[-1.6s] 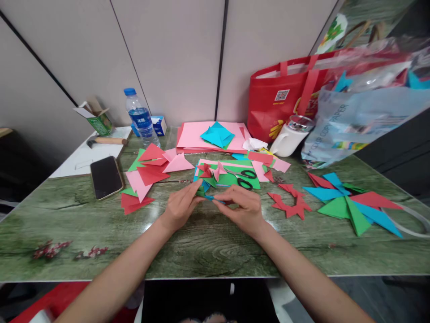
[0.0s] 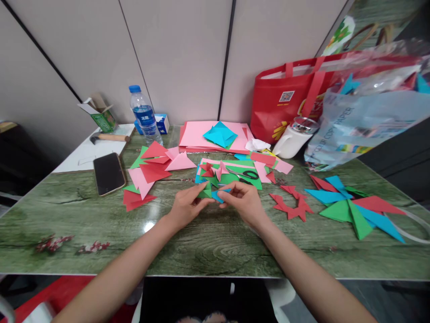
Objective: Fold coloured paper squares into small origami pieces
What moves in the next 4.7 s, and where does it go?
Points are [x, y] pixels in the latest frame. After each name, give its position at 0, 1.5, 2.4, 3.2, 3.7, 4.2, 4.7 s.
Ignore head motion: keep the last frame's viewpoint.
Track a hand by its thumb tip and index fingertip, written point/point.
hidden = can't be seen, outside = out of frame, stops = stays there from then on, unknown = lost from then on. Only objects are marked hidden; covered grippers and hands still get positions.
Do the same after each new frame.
left hand: [212, 201]/[210, 184] [214, 200]/[208, 191] [211, 191]/[212, 192] [209, 196]/[215, 190] [207, 196]/[208, 194] [208, 197]/[208, 188] [207, 195]/[209, 197]

